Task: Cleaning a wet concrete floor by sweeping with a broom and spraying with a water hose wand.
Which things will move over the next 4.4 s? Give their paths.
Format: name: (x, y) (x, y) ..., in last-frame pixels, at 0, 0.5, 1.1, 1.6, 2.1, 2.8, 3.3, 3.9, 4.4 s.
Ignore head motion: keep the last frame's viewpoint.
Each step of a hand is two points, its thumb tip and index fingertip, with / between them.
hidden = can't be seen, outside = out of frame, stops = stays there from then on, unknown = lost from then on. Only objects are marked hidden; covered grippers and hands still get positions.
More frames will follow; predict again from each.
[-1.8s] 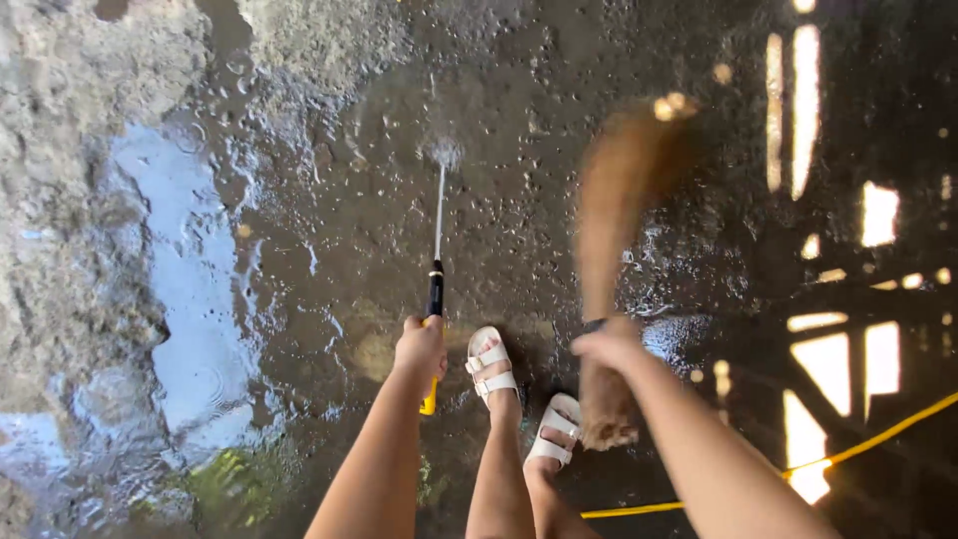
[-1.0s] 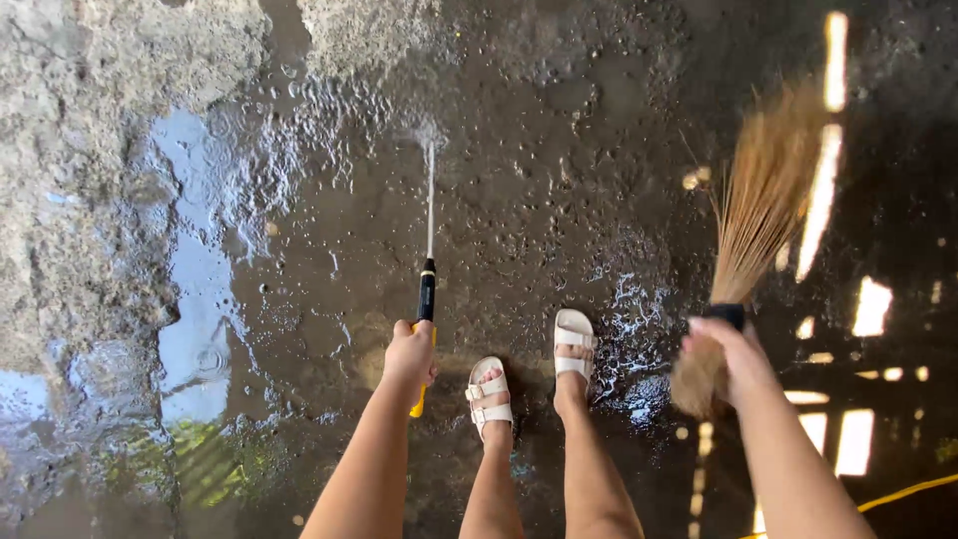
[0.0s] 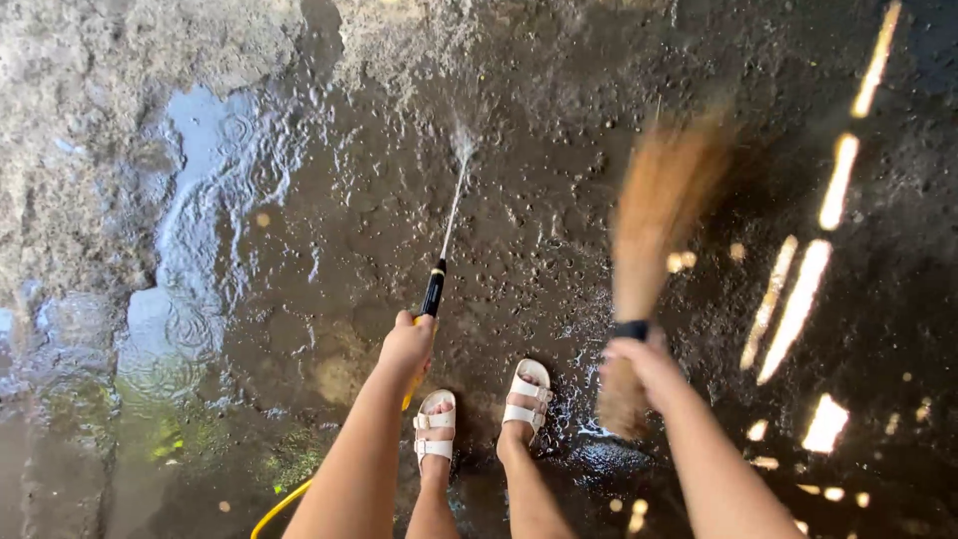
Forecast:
straw stick broom with black band: (641, 269) (571, 243) (361, 190) outside (270, 66) (274, 42) outside (170, 16) outside
spray wand with yellow hose: (431, 304) (394, 265) (287, 172) (246, 138) (248, 92) (232, 20) (134, 3) (238, 199) (283, 189)
left hand: (429, 319)/(421, 326) (399, 275)/(390, 287) (291, 188)/(295, 197) (241, 151)/(249, 168) (254, 104)/(262, 117) (232, 26)/(245, 47) (131, 10)/(150, 34) (241, 200)/(260, 215) (292, 180)/(311, 196)
right hand: (605, 354)/(620, 335) (633, 351)/(618, 283) (409, 264)/(402, 216) (440, 94)/(459, 41) (375, 72)/(332, 53) (349, 73)/(328, 36) outside outside outside

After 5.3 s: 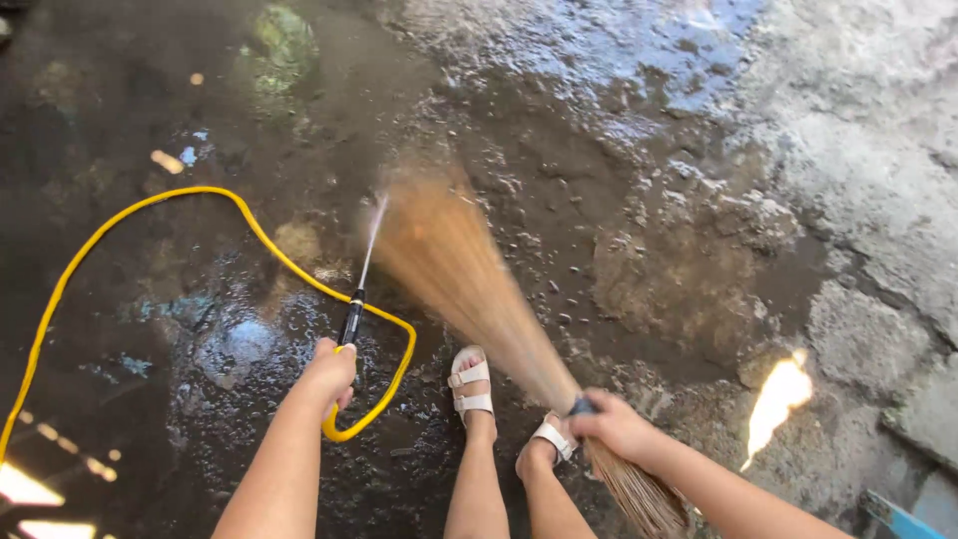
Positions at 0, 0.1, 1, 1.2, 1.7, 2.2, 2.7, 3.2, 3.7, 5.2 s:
straw stick broom with black band: (516, 341) (495, 383) (430, 186) (400, 271) (448, 440) outside outside outside outside outside
spray wand with yellow hose: (349, 331) (340, 327) (259, 304) (275, 331) (245, 482) outside outside outside outside outside
left hand: (350, 347)/(339, 350) (343, 338)/(336, 346) (256, 318)/(260, 322) (267, 346)/(271, 345) (254, 503)/(245, 500) outside outside outside outside outside
right hand: (569, 408)/(570, 391) (550, 423)/(548, 413) (427, 241)/(458, 222) (426, 328)/(428, 308) (481, 493)/(493, 499) outside outside outside outside outside

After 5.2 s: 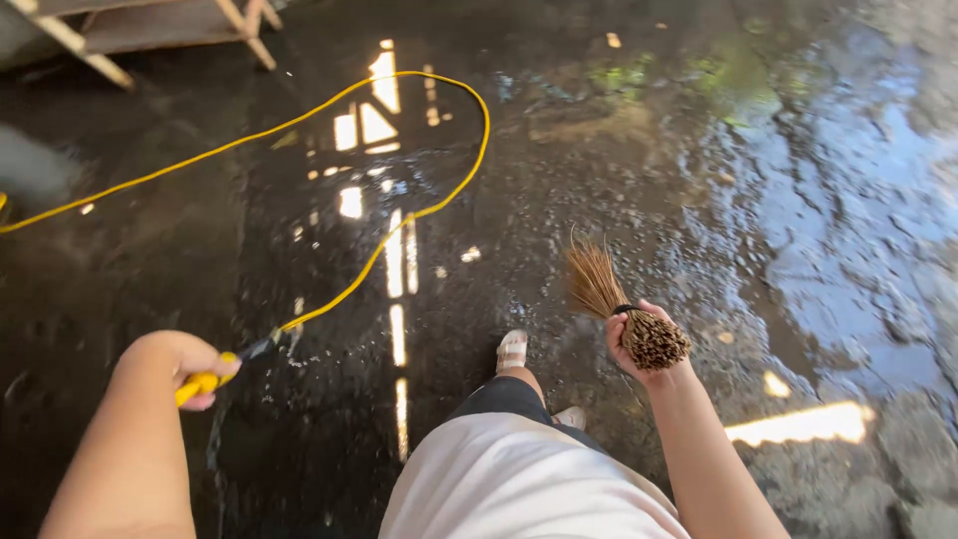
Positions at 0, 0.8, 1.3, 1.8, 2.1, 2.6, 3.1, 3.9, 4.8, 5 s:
straw stick broom with black band: (620, 305) (597, 371) (648, 356) (625, 349) (619, 353) (644, 412) (612, 431) (603, 447) (617, 464) (623, 469)
spray wand with yellow hose: (228, 364) (553, 363) (607, 365) (591, 359) (557, 354) (454, 324) (430, 301) (427, 343) (472, 340) (489, 313)
left hand: (239, 369)/(222, 380) (544, 383)/(531, 379) (537, 446)/(528, 450) (571, 394)/(574, 394) (532, 382)/(534, 388) (435, 352)/(444, 353) (408, 326)/(421, 323) (399, 351)/(410, 345) (442, 339)/(455, 341) (461, 326)/(472, 325)
right hand: (642, 302)/(622, 312) (615, 375)/(567, 375) (667, 350)/(616, 345) (630, 343)/(592, 338) (627, 361)/(595, 357) (650, 413)/(632, 410) (633, 441)/(607, 435) (625, 455)/(597, 447) (633, 472)/(610, 467) (639, 478)/(616, 471)

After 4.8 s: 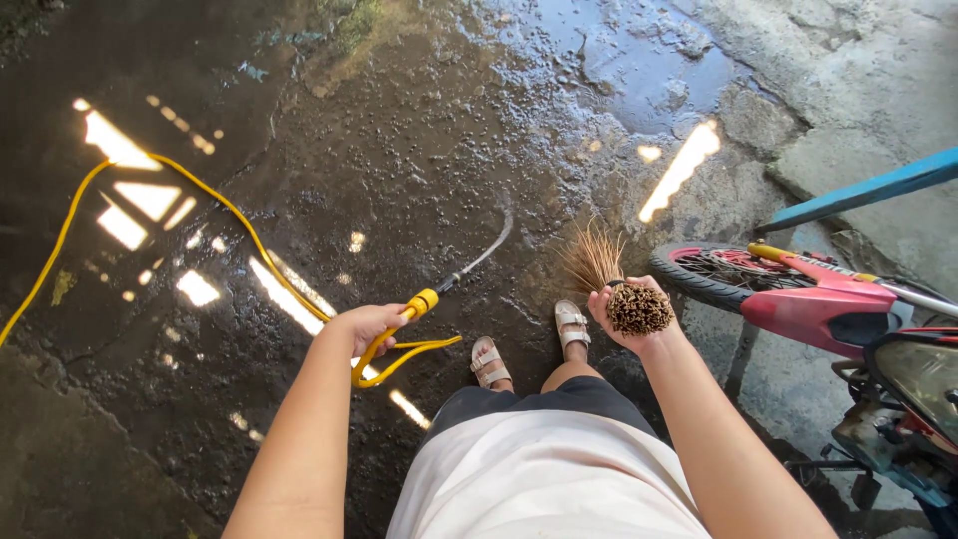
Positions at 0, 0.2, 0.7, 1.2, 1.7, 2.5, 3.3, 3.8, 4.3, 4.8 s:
straw stick broom with black band: (617, 284) (623, 283) (645, 293) (691, 267) (741, 190) (730, 165) (684, 146) (590, 160) (488, 129) outside
spray wand with yellow hose: (430, 298) (425, 264) (484, 242) (511, 201) (472, 164) (470, 196) (420, 209) (324, 201) (242, 163) (287, 43)
left hand: (404, 319)/(416, 312) (411, 294)/(419, 287) (467, 271)/(474, 261) (490, 231)/(495, 216) (465, 199)/(468, 191) (468, 233)/(463, 221) (425, 243)/(424, 232) (332, 239)/(329, 226) (257, 196)/(259, 185) (287, 83)/(287, 75)
right hand: (632, 279)/(614, 290) (639, 279)/(620, 289) (662, 289)/(639, 298) (711, 264)/(688, 271) (761, 187)/(733, 194) (745, 155)/(720, 167) (709, 134)/(677, 156) (608, 150)/(585, 175) (511, 119)/(489, 144) outside/(507, 11)

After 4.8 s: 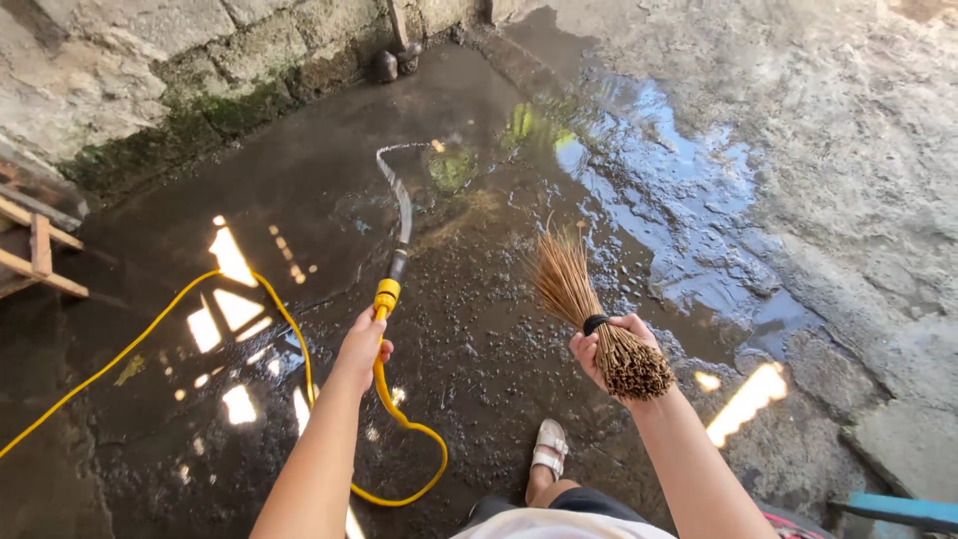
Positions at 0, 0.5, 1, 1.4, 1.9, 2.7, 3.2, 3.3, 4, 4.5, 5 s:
straw stick broom with black band: (593, 317) (640, 277) (661, 263) (661, 294) (667, 324) (630, 302) (564, 226) (550, 225) (558, 177) (577, 148) (622, 127)
spray wand with yellow hose: (391, 286) (432, 229) (485, 211) (525, 199) (564, 219) (508, 213) (507, 184) (504, 187) (497, 157) (491, 131) (498, 116)
left hand: (380, 321)/(382, 307) (425, 263)/(424, 250) (471, 230)/(475, 222) (497, 209)/(505, 205) (536, 224)/(545, 222) (486, 224)/(495, 225) (500, 189)/(495, 199) (497, 190)/(492, 201) (489, 159)/(487, 166) (486, 129)/(482, 139) (497, 111)/(490, 128)
right hand: (613, 321)/(584, 326) (658, 276)/(631, 285) (683, 268)/(648, 268) (680, 300)/(649, 294) (682, 334)/(654, 324) (634, 312)/(617, 312) (558, 237)/(557, 246) (547, 239)/(549, 246) (557, 195)/(562, 195) (573, 159)/(580, 157) (620, 142)/(634, 144)

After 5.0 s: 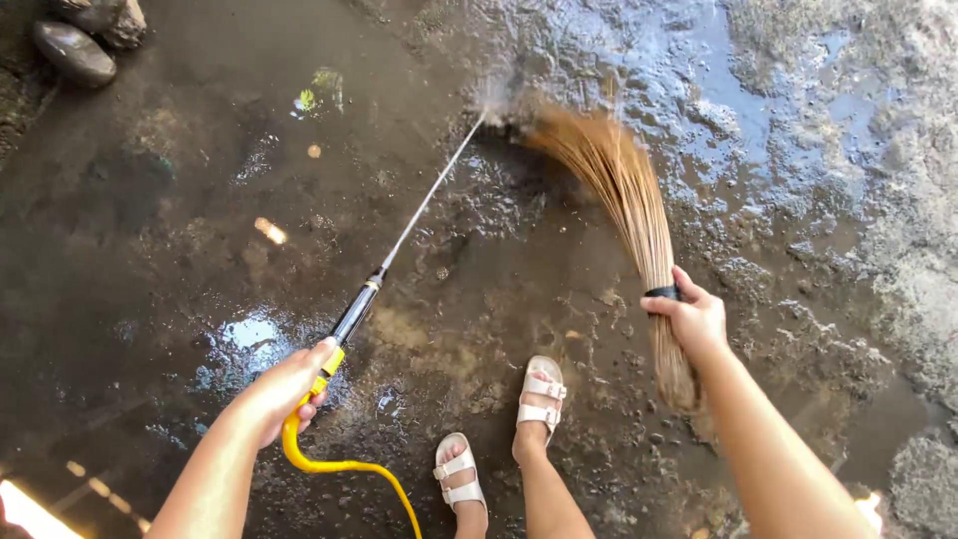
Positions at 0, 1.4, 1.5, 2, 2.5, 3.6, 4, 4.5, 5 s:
straw stick broom with black band: (641, 232) (521, 181) (442, 231) (471, 162) (276, 247) (234, 18) (189, 11) outside (344, 17)
spray wand with yellow hose: (343, 329) (279, 280) (262, 277) (159, 264) (118, 198) (1, 113) outside outside (72, 11)
left hand: (333, 342)/(335, 371) (268, 292)/(270, 324) (244, 284)/(249, 317) (139, 274)/(147, 305) (93, 211)/(103, 246) outside outside outside (38, 14)/(35, 50)
right hand: (645, 305)/(672, 273) (524, 273)/(541, 236) (465, 331)/(479, 284) (461, 227)/(488, 209) (312, 296)/(325, 257) (218, 84)/(253, 64) (183, 63)/(224, 52) (131, 36)/outside (322, 71)/(363, 69)

